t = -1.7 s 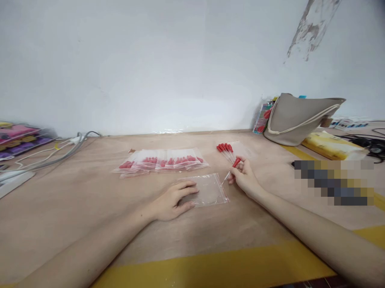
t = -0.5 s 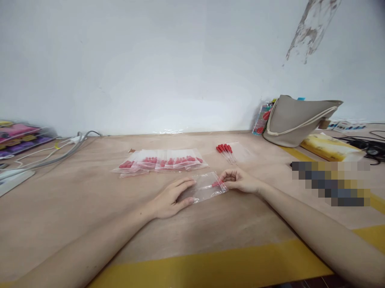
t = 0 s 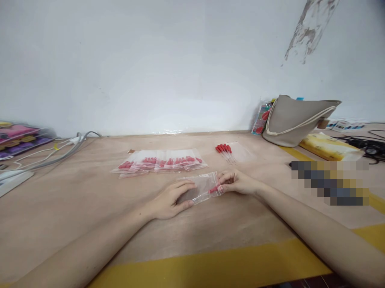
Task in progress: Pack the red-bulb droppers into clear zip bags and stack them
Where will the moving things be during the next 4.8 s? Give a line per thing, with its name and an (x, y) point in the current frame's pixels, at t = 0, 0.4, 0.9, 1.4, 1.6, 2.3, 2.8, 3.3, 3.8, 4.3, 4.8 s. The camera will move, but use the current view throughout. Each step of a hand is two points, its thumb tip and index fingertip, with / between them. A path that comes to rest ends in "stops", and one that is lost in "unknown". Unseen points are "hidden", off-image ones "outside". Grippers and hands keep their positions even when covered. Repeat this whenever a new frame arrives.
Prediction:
pair of red-bulb droppers: (230, 154) (230, 154) (230, 154) (222, 152) (220, 153) (228, 171) (233, 172) (232, 176) (216, 182) (206, 186) (203, 192)
right hand: (221, 190)/(219, 190) (220, 184)/(218, 194) (227, 158)/(231, 156) (216, 155)/(220, 154) (215, 155)/(217, 153) (227, 166)/(233, 164) (238, 168)/(240, 164) (238, 170)/(238, 166) (224, 180)/(221, 177) (219, 187)/(217, 180) (214, 188)/(214, 188)

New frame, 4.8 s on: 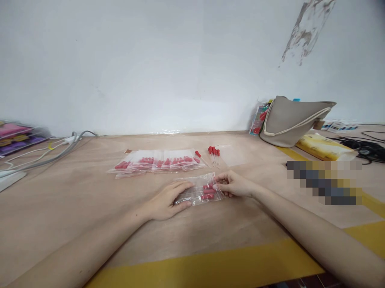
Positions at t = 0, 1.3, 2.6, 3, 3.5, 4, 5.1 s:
red-bulb dropper: (219, 158) (217, 156) (212, 177) (200, 186) stops
red-bulb dropper: (202, 158) (202, 158) (202, 158) (202, 158) (202, 158) (200, 152) (210, 181)
right hand: (212, 188)/(211, 188) (216, 157)/(217, 154) (217, 173)/(222, 171) (209, 180)/(206, 182) (213, 164)/(213, 163) (199, 151)/(201, 151) (220, 180)/(217, 175)

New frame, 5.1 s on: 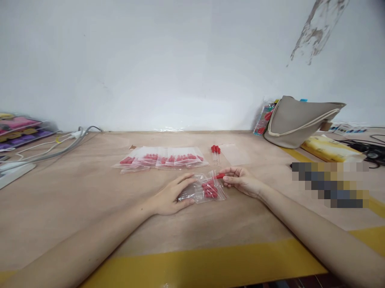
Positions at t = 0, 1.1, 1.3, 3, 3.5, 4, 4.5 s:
clear zip bag: hidden (201, 185) (201, 185) (205, 156) stops
clear zip bag: (233, 154) (233, 154) (233, 154) (233, 154) (233, 155) (221, 149) (194, 185)
red-bulb dropper: (215, 178) (197, 180) hidden hidden hidden hidden hidden
right hand: (223, 179)/(220, 174) (208, 178)/(206, 176) (208, 180)/(208, 177) (206, 152)/(207, 159) (237, 157)/(241, 156) (220, 157)/(224, 160) (220, 162)/(224, 163)

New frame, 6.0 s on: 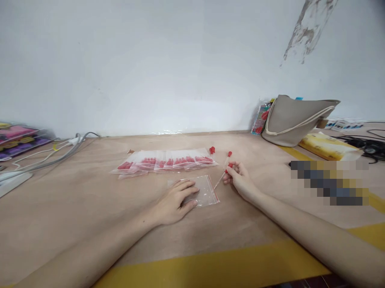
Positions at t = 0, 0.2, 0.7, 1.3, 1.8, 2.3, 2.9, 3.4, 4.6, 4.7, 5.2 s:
red-bulb dropper: (223, 176) (223, 174) (211, 189) (204, 195) (201, 195) stops
red-bulb dropper: (227, 160) (233, 161) (242, 165) (242, 165) (242, 165) (237, 177) (235, 179) (215, 189) (203, 199) (204, 202) (204, 202)
right hand: (226, 167)/(230, 164) (225, 167)/(231, 164) (218, 193)/(223, 185) (215, 197)/(217, 194) (241, 187)/(241, 179) (238, 180)/(239, 182) (236, 180)/(235, 182) (218, 193)/(213, 189) (213, 193)/(214, 195) (216, 195)/(218, 197) (217, 153)/(219, 153)

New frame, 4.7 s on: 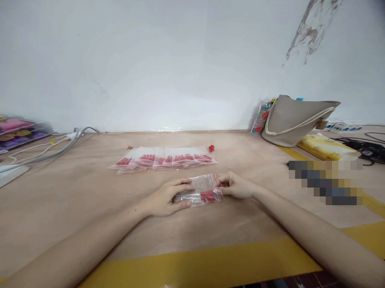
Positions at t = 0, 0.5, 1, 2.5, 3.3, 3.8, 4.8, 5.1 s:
red-bulb dropper: hidden (213, 153) (218, 153) (215, 185) (198, 189) stops
red-bulb dropper: hidden hidden (214, 153) (214, 153) (215, 153) (212, 160) (203, 184) (197, 185)
left hand: (190, 204)/(196, 188) (190, 203)/(198, 191) (191, 204)/(198, 191) (192, 203)/(197, 182) (190, 203)/(182, 196) (191, 203)/(191, 188) (191, 203)/(195, 182) (191, 202)/(196, 182)
right hand: (214, 193)/(216, 194) (216, 151)/(218, 151) (214, 150)/(216, 149) (218, 188)/(219, 185) (214, 153)/(217, 151) unknown

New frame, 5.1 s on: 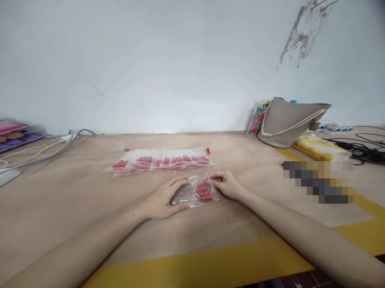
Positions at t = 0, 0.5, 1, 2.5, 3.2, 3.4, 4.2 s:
clear zip bag: (196, 190) (196, 191) (197, 192) (196, 190) (197, 187) (192, 181) (190, 180)
red-bulb dropper: (210, 156) (210, 156) (217, 151) (194, 181) hidden hidden hidden
left hand: (189, 204)/(193, 184) (188, 205)/(191, 187) (187, 205)/(184, 195) (189, 205)/(193, 182) (186, 196)/(194, 180) (182, 186)/(188, 172) (189, 183)/(189, 175)
right hand: (206, 181)/(206, 184) (216, 158)/(217, 157) (215, 151)/(217, 146) (203, 178)/(206, 179) (204, 178)/(206, 174) (199, 172)/(202, 168) (205, 187)/(200, 179)

